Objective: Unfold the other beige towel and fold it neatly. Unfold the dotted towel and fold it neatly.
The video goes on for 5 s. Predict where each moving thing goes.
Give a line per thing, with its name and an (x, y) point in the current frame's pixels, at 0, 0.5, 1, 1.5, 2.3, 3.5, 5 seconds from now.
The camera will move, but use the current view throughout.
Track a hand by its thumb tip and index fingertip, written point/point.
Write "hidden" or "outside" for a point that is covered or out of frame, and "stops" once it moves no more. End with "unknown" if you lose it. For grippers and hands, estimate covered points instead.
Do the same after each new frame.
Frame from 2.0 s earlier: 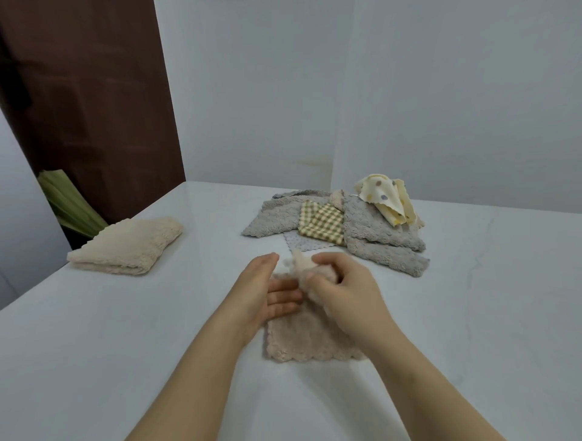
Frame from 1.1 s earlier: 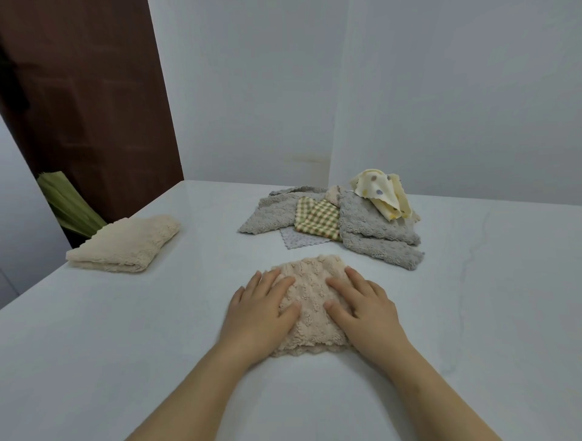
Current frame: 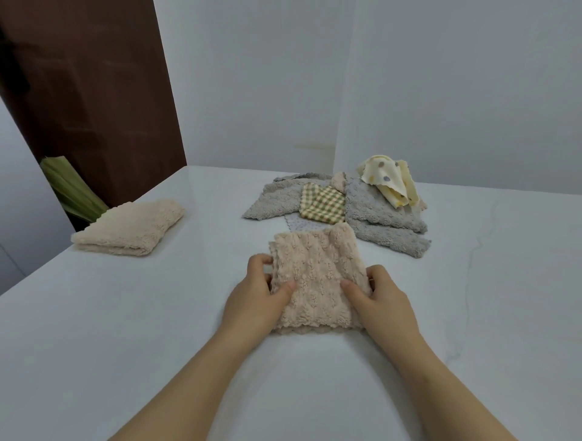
beige textured towel: (317, 279) (327, 278) (504, 272) outside outside outside outside
cream polka-dot towel: (388, 179) (388, 179) (388, 179) (388, 179) (388, 179) (388, 179) (396, 200)
left hand: (295, 274)/(278, 256) (300, 270)/(308, 254) (479, 257)/(489, 230) outside outside (420, 225)/(419, 225) (400, 202)/(397, 202)
right hand: (344, 275)/(356, 282) (354, 282)/(357, 251) (556, 278)/(556, 247) outside outside (479, 240)/(463, 234) (426, 239)/(418, 224)

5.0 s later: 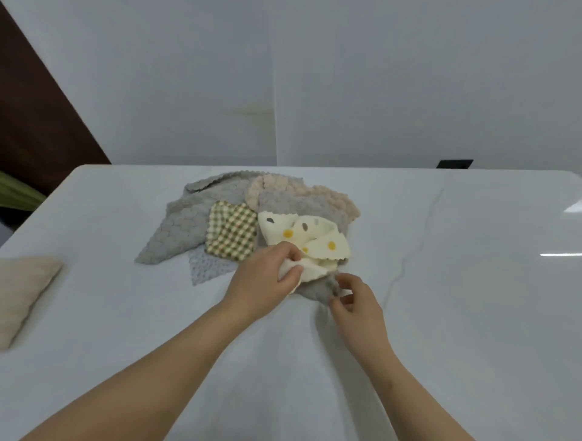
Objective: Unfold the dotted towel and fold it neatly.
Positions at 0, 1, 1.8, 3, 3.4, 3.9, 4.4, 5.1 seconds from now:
cream polka-dot towel: (305, 244) (281, 387) (272, 367) (267, 366) (255, 361) (260, 365) (268, 371) (254, 365)
left hand: (301, 261)/(300, 255) (263, 415)/(253, 379) (231, 355)/(231, 359) (214, 371)/(207, 350) (200, 358)/(185, 324) (249, 390)/(243, 345) outside (244, 412)/(238, 435)
right hand: (333, 296)/(327, 274) (302, 436)/outside (307, 355)/(306, 368) (315, 364)/(309, 363) (328, 360)/(342, 329) (308, 377)/(297, 374) (333, 370)/(332, 374) outside/(248, 418)

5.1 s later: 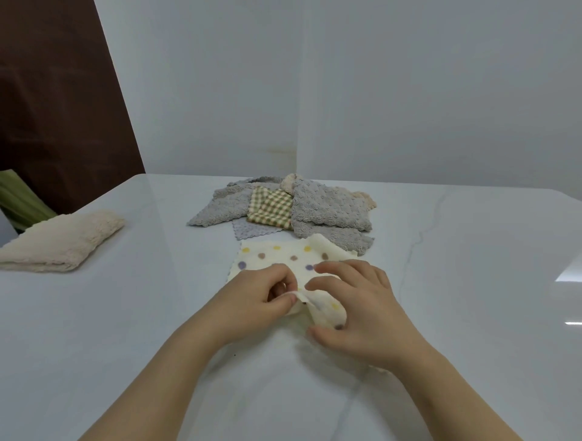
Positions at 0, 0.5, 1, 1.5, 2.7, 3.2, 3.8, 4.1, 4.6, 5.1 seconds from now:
cream polka-dot towel: (300, 277) (303, 282) (304, 308) (302, 305) (307, 302) (306, 298) (306, 303) (307, 303) (307, 290) (322, 293)
left hand: (298, 292)/(297, 297) (246, 278)/(258, 272) (261, 277)/(267, 275) (241, 255)/(245, 261) (242, 266)/(248, 263) (248, 260)/(247, 257) (255, 277)/(253, 267) (246, 261)/(248, 265) (244, 245)/(227, 258) (258, 270)/(254, 238)
right hand: (309, 329)/(302, 294) (353, 287)/(346, 292) (344, 297)/(344, 310) (359, 273)/(358, 264) (365, 276)/(361, 277) (366, 266)/(369, 269) (366, 282)/(368, 276) (364, 284)/(369, 288) (376, 260)/(387, 270) (395, 251)/(398, 261)

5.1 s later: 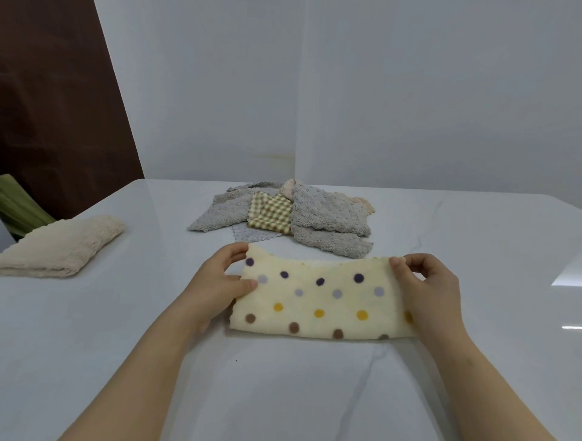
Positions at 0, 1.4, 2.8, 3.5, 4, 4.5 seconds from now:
cream polka-dot towel: (323, 298) (319, 307) (334, 299) (298, 303) (303, 301) (301, 299)
left hand: (259, 275)/(255, 243) (248, 266)/(247, 261) (342, 313)/(332, 277) (277, 282)/(288, 268) (285, 277)/(281, 269) (281, 278)/(292, 270)
right hand: (394, 256)/(397, 265) (387, 274)/(383, 273) (391, 283)/(401, 258) (306, 286)/(301, 265) (330, 290)/(316, 276) (335, 283)/(326, 276)

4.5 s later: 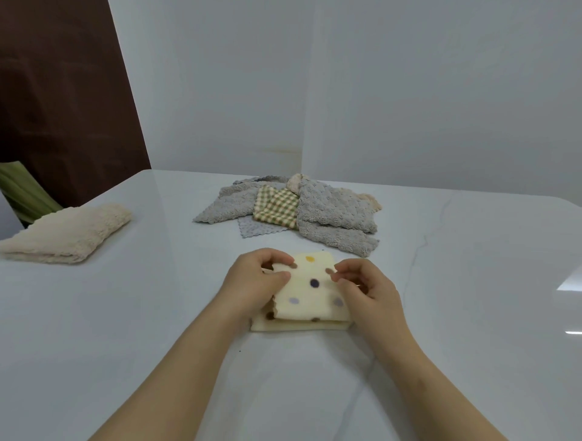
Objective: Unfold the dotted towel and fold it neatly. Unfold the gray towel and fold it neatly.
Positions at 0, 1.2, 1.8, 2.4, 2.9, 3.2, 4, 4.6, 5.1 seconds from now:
cream polka-dot towel: (306, 293) (304, 299) (315, 299) (317, 298) (379, 277) (437, 244) (448, 198) (437, 195) (437, 195)
left hand: (286, 271)/(297, 264) (294, 292)/(301, 261) (308, 291)/(299, 265) (297, 284)/(282, 285) (351, 266)/(366, 251) (418, 232)/(434, 219) (448, 189)/(443, 180) (428, 184)/(426, 184) (327, 244)/(331, 226)
right hand: (340, 279)/(332, 271) (312, 294)/(309, 271) (331, 288)/(338, 265) (346, 288)/(355, 292) (410, 278)/(407, 254) (480, 248)/(472, 231) (483, 196)/(478, 187) (471, 195)/(466, 192) (384, 212)/(374, 210)

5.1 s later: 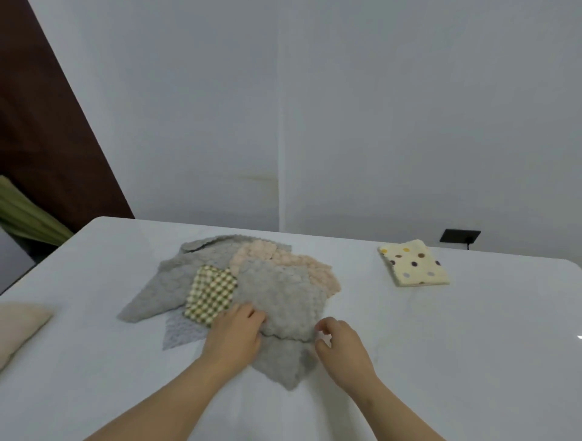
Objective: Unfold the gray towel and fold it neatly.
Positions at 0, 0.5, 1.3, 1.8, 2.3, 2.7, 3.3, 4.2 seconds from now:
gray fluffy towel: (282, 314) (268, 309) (188, 434) (212, 413) (206, 427) (200, 425) (211, 432) (210, 430)
left hand: (254, 363)/(260, 341) (233, 316)/(236, 318) outside (174, 400)/(181, 371) (176, 410)/(167, 408) (148, 395)/(135, 395) (166, 420)/(173, 400) (161, 405)/(156, 386)
right hand: (320, 332)/(314, 321) (274, 344)/(279, 326) outside/(217, 433) (213, 427)/(227, 417) (206, 432)/outside (235, 436)/outside outside/(236, 426) outside/(235, 407)

